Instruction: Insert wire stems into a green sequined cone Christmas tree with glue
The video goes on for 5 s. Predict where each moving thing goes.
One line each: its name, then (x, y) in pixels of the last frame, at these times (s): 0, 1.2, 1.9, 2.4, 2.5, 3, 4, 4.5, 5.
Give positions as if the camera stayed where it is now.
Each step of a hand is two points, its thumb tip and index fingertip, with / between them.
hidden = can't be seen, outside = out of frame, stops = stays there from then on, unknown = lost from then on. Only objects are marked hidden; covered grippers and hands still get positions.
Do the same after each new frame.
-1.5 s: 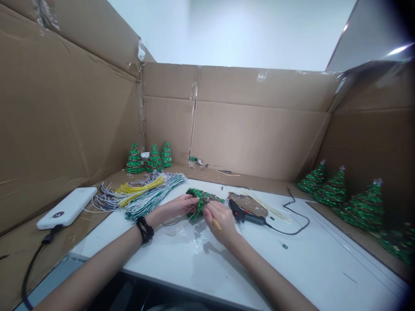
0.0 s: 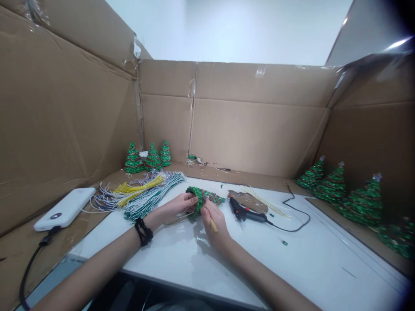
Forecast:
wooden-handled awl: (212, 224) (219, 220) (217, 219) (245, 206) (223, 201) (214, 203) (214, 209) (216, 211) (250, 209)
left hand: (199, 198)/(201, 202) (199, 201)/(197, 204) (200, 202)/(199, 204) (200, 201)/(200, 204) (200, 201)/(200, 203) (188, 192)/(185, 195) (200, 203)/(196, 206) (200, 202)/(198, 205) (186, 177)/(180, 183)
right hand: (204, 208)/(204, 220) (211, 204)/(211, 219) (207, 205)/(210, 217) (228, 193)/(226, 203) (216, 194)/(215, 194) (208, 199)/(206, 197) (204, 200)/(200, 204) (206, 198)/(201, 203) (255, 213)/(238, 203)

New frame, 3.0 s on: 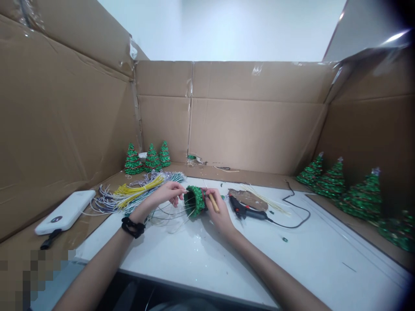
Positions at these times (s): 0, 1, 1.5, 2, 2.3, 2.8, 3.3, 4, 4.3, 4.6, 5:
wooden-handled awl: (213, 202) (214, 208) (215, 210) (250, 207) (248, 215) (238, 202) hidden hidden hidden hidden hidden
black hot glue gun: (243, 210) (243, 210) (243, 210) (242, 208) (241, 208) (241, 195) (230, 197) stops
left hand: (188, 191)/(185, 195) (200, 202)/(196, 205) (200, 202)/(198, 204) (185, 177)/(179, 183) (177, 175)/(172, 179) (192, 203)/(188, 203) (197, 199)/(195, 202) stops
right hand: (208, 198)/(206, 196) (204, 199)/(200, 203) (206, 198)/(201, 202) (255, 211)/(238, 201) (252, 216)/(241, 208) (234, 198)/(234, 204) (225, 202)/(228, 213) (226, 202)/(231, 213) stops

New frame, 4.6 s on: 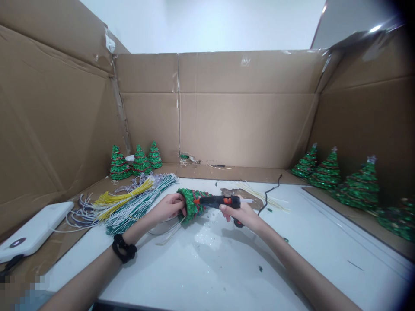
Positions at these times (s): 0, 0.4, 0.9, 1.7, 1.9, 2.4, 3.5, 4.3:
wooden-handled awl: hidden hidden (242, 197) (201, 197) (202, 197) (201, 197) (200, 199) (200, 200)
black hot glue gun: (223, 202) (223, 202) (234, 195) (242, 212) stops
right hand: (218, 206)/(226, 216) (219, 206)/(227, 217) (232, 202)/(234, 202) (200, 197)/(190, 187) (198, 197)/(189, 189) stops

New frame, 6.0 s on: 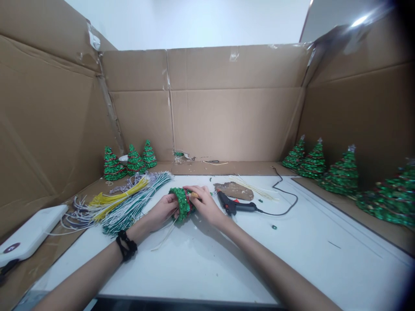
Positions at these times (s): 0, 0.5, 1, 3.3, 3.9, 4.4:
wooden-handled awl: (194, 195) (224, 186) (219, 205) (197, 232) (199, 229) (201, 227)
right hand: (190, 195)/(181, 190) (217, 178)/(206, 176) (208, 197)/(200, 209) (185, 219)/(188, 230) (188, 215)/(190, 226) (188, 214)/(191, 225)

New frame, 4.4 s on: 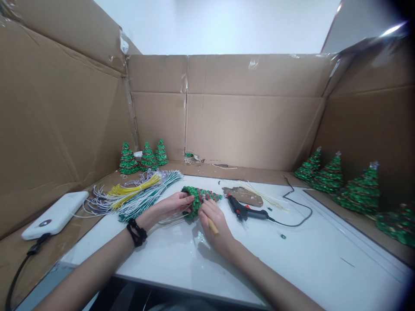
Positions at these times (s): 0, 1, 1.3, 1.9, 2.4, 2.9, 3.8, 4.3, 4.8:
wooden-handled awl: (212, 225) (211, 224) (211, 224) (212, 224) (211, 224) (213, 223) (214, 218) (212, 216) (212, 215)
right hand: (200, 211)/(202, 221) (200, 211)/(201, 222) (200, 210)/(201, 221) (200, 210)/(201, 222) (200, 211)/(202, 222) (202, 210)/(203, 221) (203, 204)/(205, 218) (201, 205)/(205, 210) (202, 204)/(207, 208)

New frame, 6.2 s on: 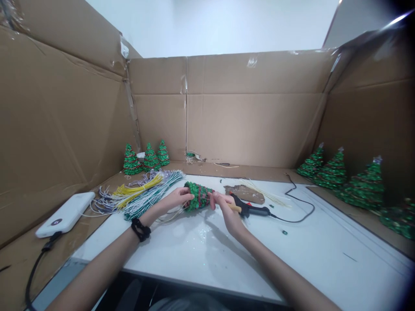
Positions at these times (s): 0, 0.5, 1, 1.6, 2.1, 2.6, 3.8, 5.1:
wooden-handled awl: (233, 207) (233, 207) (233, 208) (234, 204) (230, 210) (215, 227) (224, 224) (218, 225)
right hand: (215, 193)/(217, 211) (214, 194)/(220, 211) (215, 193)/(220, 210) (215, 192)/(220, 207) (213, 194)/(216, 211) (202, 210)/(203, 220) (210, 205)/(206, 215) (205, 207)/(204, 217)

